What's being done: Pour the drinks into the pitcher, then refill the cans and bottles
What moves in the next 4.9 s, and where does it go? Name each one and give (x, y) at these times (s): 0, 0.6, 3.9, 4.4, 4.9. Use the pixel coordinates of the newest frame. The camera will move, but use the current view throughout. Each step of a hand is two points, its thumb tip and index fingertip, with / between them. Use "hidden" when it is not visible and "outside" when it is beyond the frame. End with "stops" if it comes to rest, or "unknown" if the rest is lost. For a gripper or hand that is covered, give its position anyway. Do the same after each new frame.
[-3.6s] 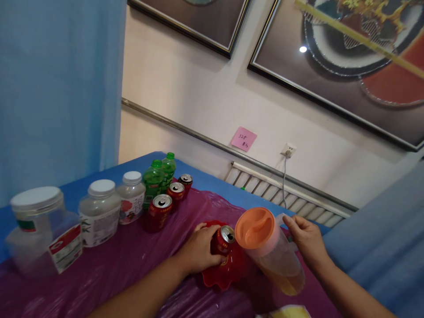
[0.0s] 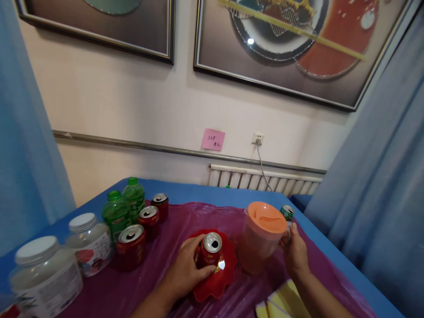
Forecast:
red drink can: (210, 251) (210, 252) (301, 226) stops
left hand: (210, 268)/(208, 237) (212, 266)/(211, 237) (158, 232)/(153, 215) (137, 244)/(130, 223) (155, 243)/(137, 226)
right hand: (292, 224)/(286, 237) (277, 262)/(280, 246) unknown

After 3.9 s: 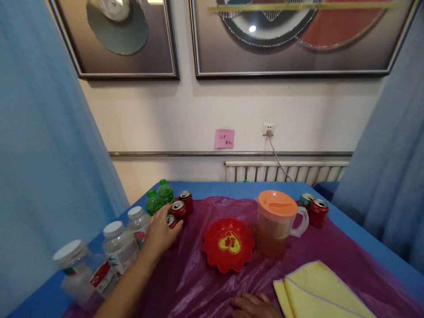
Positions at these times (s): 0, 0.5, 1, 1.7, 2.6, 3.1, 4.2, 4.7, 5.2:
red drink can: (172, 228) (170, 229) (174, 228) (242, 238) (247, 238) (246, 247) (238, 239) (226, 226) (224, 228)
left hand: (184, 218)/(179, 205) (171, 227)/(164, 212) (183, 225)/(169, 214) (248, 255)/(245, 225) (244, 242)/(239, 222) (247, 270)/(245, 228) (240, 258)/(238, 221) (231, 235)/(223, 216) (227, 236)/(221, 217)

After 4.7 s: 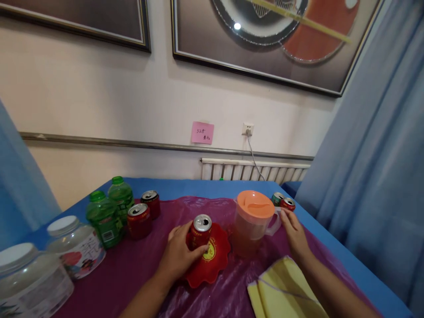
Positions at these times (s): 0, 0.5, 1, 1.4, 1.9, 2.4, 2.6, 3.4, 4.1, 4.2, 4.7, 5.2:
clear pitcher with orange lid: (252, 224) (247, 225) (241, 228) (235, 231) (230, 233) stops
red drink can: (200, 234) (197, 236) (198, 240) (200, 241) stops
left hand: (205, 245)/(197, 223) (201, 246)/(194, 224) (202, 252)/(196, 228) (202, 257)/(198, 230) (202, 260)/(198, 231) (203, 261)/(199, 234) stops
right hand: (281, 211)/(279, 211) (270, 203)/(274, 217) unknown

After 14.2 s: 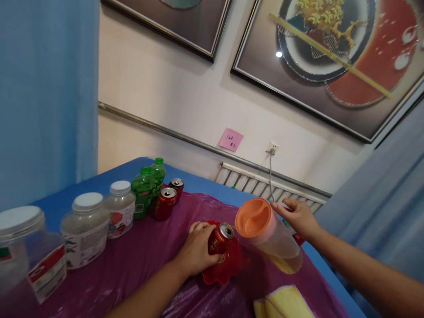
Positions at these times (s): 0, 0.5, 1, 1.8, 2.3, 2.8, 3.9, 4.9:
clear pitcher with orange lid: (268, 235) (269, 236) (269, 237) (269, 238) (265, 239) (262, 226) (268, 225) (268, 225)
red drink can: (221, 239) (221, 239) (221, 239) (221, 239) (220, 239) (219, 237) (220, 238) (302, 259)
left hand: (221, 259)/(220, 234) (220, 258)/(220, 234) (220, 259)/(220, 234) (220, 258)/(220, 234) (220, 258)/(221, 233) (219, 251)/(218, 224) (219, 249)/(217, 223) unknown
right hand: (271, 204)/(291, 216) (271, 205)/(291, 216) (271, 205)/(292, 217) (271, 206)/(291, 217) (271, 208)/(288, 220) (287, 209)/(289, 225) (280, 247)/(288, 234) (298, 262)/(305, 247)

